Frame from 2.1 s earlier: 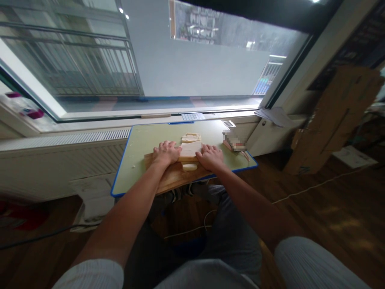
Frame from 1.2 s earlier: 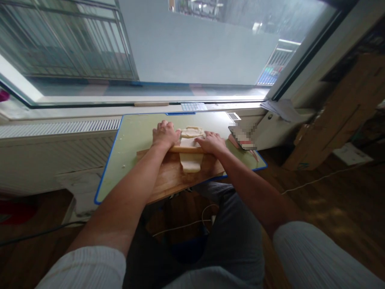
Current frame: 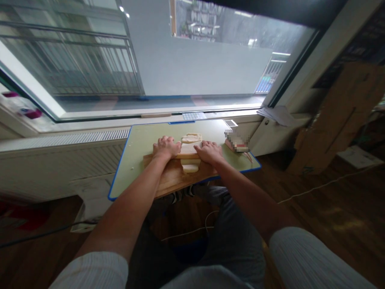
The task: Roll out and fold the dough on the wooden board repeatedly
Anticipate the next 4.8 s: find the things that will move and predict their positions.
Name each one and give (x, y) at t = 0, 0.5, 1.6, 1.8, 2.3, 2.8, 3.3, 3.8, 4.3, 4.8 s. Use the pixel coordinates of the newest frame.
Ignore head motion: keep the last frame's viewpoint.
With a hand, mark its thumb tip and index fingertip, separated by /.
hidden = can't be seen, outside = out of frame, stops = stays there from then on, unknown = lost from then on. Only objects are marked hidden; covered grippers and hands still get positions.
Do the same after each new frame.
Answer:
left hand: (179, 142)/(174, 141) (179, 137)/(173, 137) (179, 147)/(174, 145) (179, 146)/(174, 144) (178, 143)/(173, 141) (178, 147)/(174, 146) (178, 143)/(174, 141) (179, 139)/(174, 138) (178, 149)/(173, 149) (179, 137)/(173, 136)

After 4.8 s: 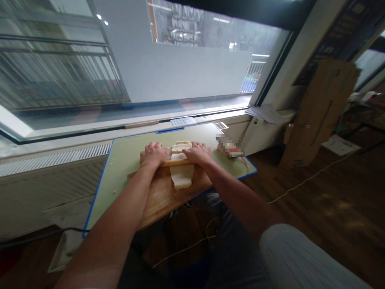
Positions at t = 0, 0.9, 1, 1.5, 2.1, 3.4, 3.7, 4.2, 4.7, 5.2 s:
wooden rolling pin: (177, 162) (178, 170) (178, 170) (177, 162) (178, 165) (178, 166) (179, 172) (181, 169) (180, 167) (180, 173)
left hand: (168, 148)/(162, 146) (167, 161)/(163, 162) (167, 161)/(163, 162) (168, 150)/(163, 148) (169, 156)/(164, 154) (169, 157)/(165, 155) (168, 165)/(165, 161) (169, 163)/(167, 159) (171, 158)/(164, 153) (167, 166)/(164, 161)
right hand: (185, 149)/(191, 144) (188, 162)/(193, 156) (188, 161)/(193, 156) (184, 150)/(190, 145) (186, 156)/(191, 149) (186, 157)/(192, 150) (187, 165)/(192, 158) (186, 160)/(192, 151) (187, 153)/(196, 147) (191, 163)/(196, 152)

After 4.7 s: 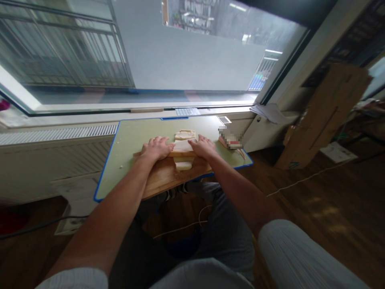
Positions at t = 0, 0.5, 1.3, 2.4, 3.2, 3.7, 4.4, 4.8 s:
left hand: (174, 143)/(168, 138) (170, 150)/(166, 146) (172, 139)/(168, 135) (172, 139)/(167, 134) (171, 142)/(167, 139) (169, 152)/(167, 148) (173, 142)/(169, 138) (171, 131)/(168, 131)
right hand: (189, 140)/(198, 136) (192, 149)/(197, 141) (191, 140)/(197, 137) (191, 140)/(195, 138) (192, 143)/(197, 137) (192, 154)/(194, 148) (190, 139)/(195, 134) (190, 132)/(195, 130)

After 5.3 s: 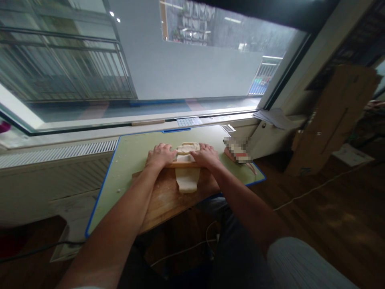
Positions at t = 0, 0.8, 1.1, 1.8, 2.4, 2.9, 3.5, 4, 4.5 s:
wooden rolling pin: (183, 165) (184, 172) (184, 164) (184, 167) (184, 168) (186, 162) (185, 168) (186, 169) (186, 165)
left hand: (176, 150)/(171, 148) (175, 161)/(171, 157) (176, 149)/(171, 146) (177, 155)/(173, 151) (177, 157)/(173, 152) (177, 146)/(171, 144) (176, 158)/(173, 154) (176, 160)/(174, 154) (179, 151)/(173, 145)
right hand: (192, 151)/(199, 146) (194, 163)/(199, 155) unknown

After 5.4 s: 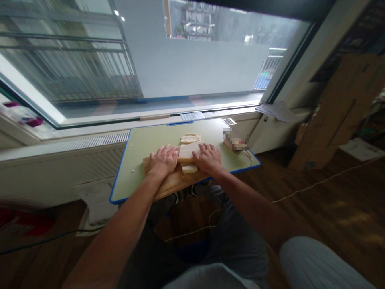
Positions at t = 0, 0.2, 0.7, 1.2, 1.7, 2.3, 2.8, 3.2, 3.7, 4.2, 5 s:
wooden rolling pin: (186, 160) (187, 156) (187, 149) (187, 154) (186, 161) (186, 165) (188, 166) (188, 165) (188, 167) stops
left hand: (176, 151)/(175, 148) (177, 147)/(176, 145) (176, 134)/(173, 133) (179, 143)/(176, 141) (176, 156)/(175, 152) (173, 169)/(176, 165) (179, 165)/(179, 163) (178, 162)/(179, 157) (178, 163)/(179, 159) (178, 166)/(179, 162) (178, 163)/(179, 156)
right hand: (195, 151)/(199, 144) (194, 146)/(199, 142) (194, 134)/(200, 134) unknown

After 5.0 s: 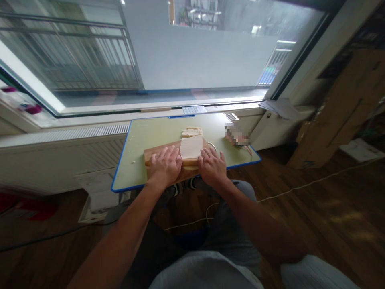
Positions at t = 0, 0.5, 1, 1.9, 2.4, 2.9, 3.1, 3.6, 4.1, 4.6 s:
wooden rolling pin: (190, 161) (189, 154) (190, 160) (188, 154) (187, 157) (188, 158) (188, 154) (188, 160) (188, 153) (188, 156)
left hand: (179, 156)/(180, 148) (181, 144)/(182, 139) (180, 155)/(179, 147) (183, 138)/(175, 132) (181, 145)/(177, 139) (180, 147)/(176, 141) (181, 140)/(176, 135) (180, 150)/(176, 144) (180, 137)/(176, 134) (180, 145)/(176, 141)
right hand: (199, 155)/(198, 151) (199, 146)/(200, 137) (198, 154)/(199, 148) (194, 140)/(199, 131) (195, 146)/(200, 136) (195, 150)/(200, 140) (195, 143)/(201, 135) (197, 152)/(202, 141) (193, 140)/(201, 136) (195, 146)/(204, 137)

